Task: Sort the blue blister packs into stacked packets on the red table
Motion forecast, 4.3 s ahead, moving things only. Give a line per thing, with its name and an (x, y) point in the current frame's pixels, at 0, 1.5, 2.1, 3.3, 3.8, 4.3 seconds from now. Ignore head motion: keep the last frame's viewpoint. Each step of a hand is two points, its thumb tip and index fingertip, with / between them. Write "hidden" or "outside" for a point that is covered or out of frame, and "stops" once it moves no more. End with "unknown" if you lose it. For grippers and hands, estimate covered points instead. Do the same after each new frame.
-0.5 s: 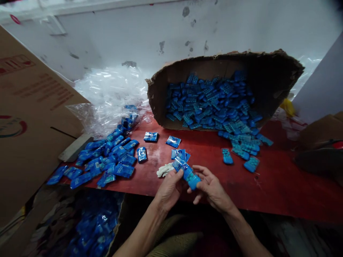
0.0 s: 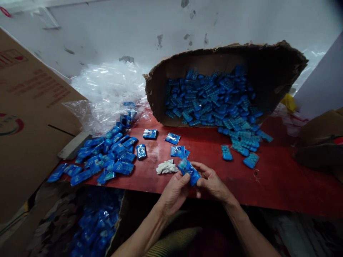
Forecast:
crumpled white cloth: (167, 167) (167, 167) (172, 168) (152, 168) stops
left hand: (190, 173)/(196, 171) (176, 162)/(174, 160) (167, 168)/(167, 169) (178, 157)/(176, 157) (178, 157)/(178, 161) (173, 161)/(173, 162)
right hand: (197, 182)/(189, 164) (182, 154)/(181, 156) (182, 154)/(182, 154) (181, 153)/(180, 155) (181, 150)/(178, 150) (181, 152)/(180, 147)

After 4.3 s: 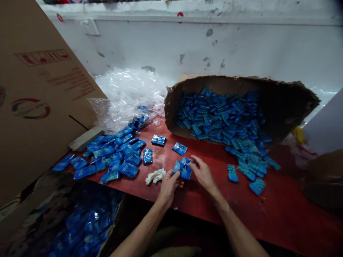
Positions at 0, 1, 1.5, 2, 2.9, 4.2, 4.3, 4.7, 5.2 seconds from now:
bunch of blue printed cards: (183, 168) (183, 170) (182, 171) (185, 165) (189, 164) stops
blue printed packet card: hidden hidden hidden hidden (180, 163) (162, 170) (166, 171) (168, 187) (177, 179)
left hand: (181, 172)/(180, 173) (183, 168)/(183, 170) (182, 170)/(182, 169) (184, 160)/(184, 160) (182, 160)/(182, 161) (159, 166)/(161, 166) (164, 167)/(165, 167) (166, 174)/(166, 172) (178, 175)/(178, 175)
right hand: (189, 164)/(188, 158) (191, 164)/(189, 160) (189, 162)/(186, 163) (193, 167)/(189, 163) (201, 138)/(200, 131) (171, 171)/(169, 167) (176, 169)/(174, 165) (181, 171)/(180, 168) (180, 177)/(180, 182)

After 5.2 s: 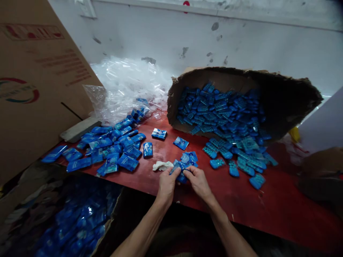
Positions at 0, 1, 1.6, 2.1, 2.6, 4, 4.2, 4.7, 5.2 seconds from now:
blue blister pack: (218, 163) (211, 166) (207, 175) (204, 176) (204, 177) (201, 184) stops
left hand: (181, 168)/(181, 168) (182, 173)/(183, 179) (184, 172)/(183, 178) (182, 173)/(182, 176) (181, 172)/(180, 176) (183, 171)/(182, 172) (182, 171)/(182, 171) (180, 169)/(180, 170) (181, 169)/(180, 169)
right hand: (183, 171)/(182, 176) (210, 172)/(211, 168) (213, 169)/(209, 162) (212, 177)/(211, 169) (210, 182)/(214, 172) (204, 195)/(208, 183) (204, 194)/(208, 182) (202, 197)/(205, 184) (202, 196)/(206, 183)

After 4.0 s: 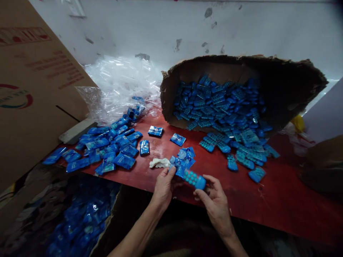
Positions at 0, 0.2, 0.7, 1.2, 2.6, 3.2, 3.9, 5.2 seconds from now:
blue blister pack: (195, 180) (195, 180) (193, 180) (193, 181) (185, 167) (186, 168) (185, 170) (181, 174)
blue printed packet card: (179, 169) (179, 171) (178, 170) (177, 170) (176, 162) (179, 163) (181, 166) (177, 169)
left hand: (176, 168)/(177, 169) (175, 168)/(176, 168) (174, 166)/(174, 167) (174, 166)/(174, 166) (180, 163)/(185, 163) (184, 167)/(192, 168) (184, 170)/(190, 170) (183, 173)/(191, 175)
right hand: (198, 191)/(203, 178) (198, 190)/(203, 178) (197, 192)/(200, 179) (195, 192)/(200, 179) (191, 172)/(191, 165) (191, 174)/(187, 159) (189, 182)/(185, 163) (185, 184)/(182, 169)

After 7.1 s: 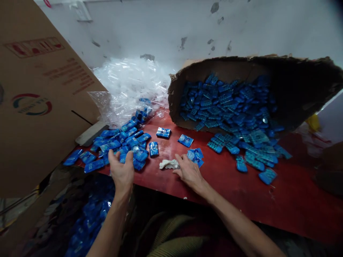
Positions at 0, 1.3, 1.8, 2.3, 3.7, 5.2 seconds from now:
left hand: (137, 153)/(122, 147) (189, 165)/(184, 155) (188, 158)/(187, 162) (194, 164)/(190, 157) (192, 158)/(189, 167) (192, 161)/(191, 167)
right hand: (175, 171)/(174, 159) (198, 161)/(194, 156) (198, 157)/(195, 154) (202, 151)/(199, 151) (198, 157)/(197, 160) (203, 154)/(202, 153)

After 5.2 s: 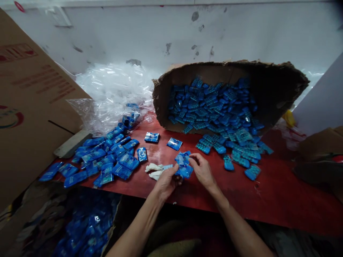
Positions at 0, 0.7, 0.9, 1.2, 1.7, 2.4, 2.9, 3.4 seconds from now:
blue blister pack: (203, 148) (190, 164) (181, 163) (180, 164) (178, 165) (175, 170) (180, 174) (179, 176)
blue printed packet card: (184, 171) (181, 171) (185, 172) (182, 173) (165, 172) stops
left hand: (180, 165)/(179, 172) (177, 166)/(179, 172) (176, 165)/(179, 172) (176, 166)/(179, 171) (160, 167)/(161, 171) (161, 166)/(163, 172) (165, 167)/(167, 173) (163, 167)/(164, 173)
right hand: (191, 158)/(190, 156) (202, 157)/(199, 152) (199, 160)/(198, 153) (187, 166)/(185, 160) (180, 162)/(181, 158) (179, 168)/(177, 161) (186, 177)/(180, 168) (187, 179)/(180, 172)

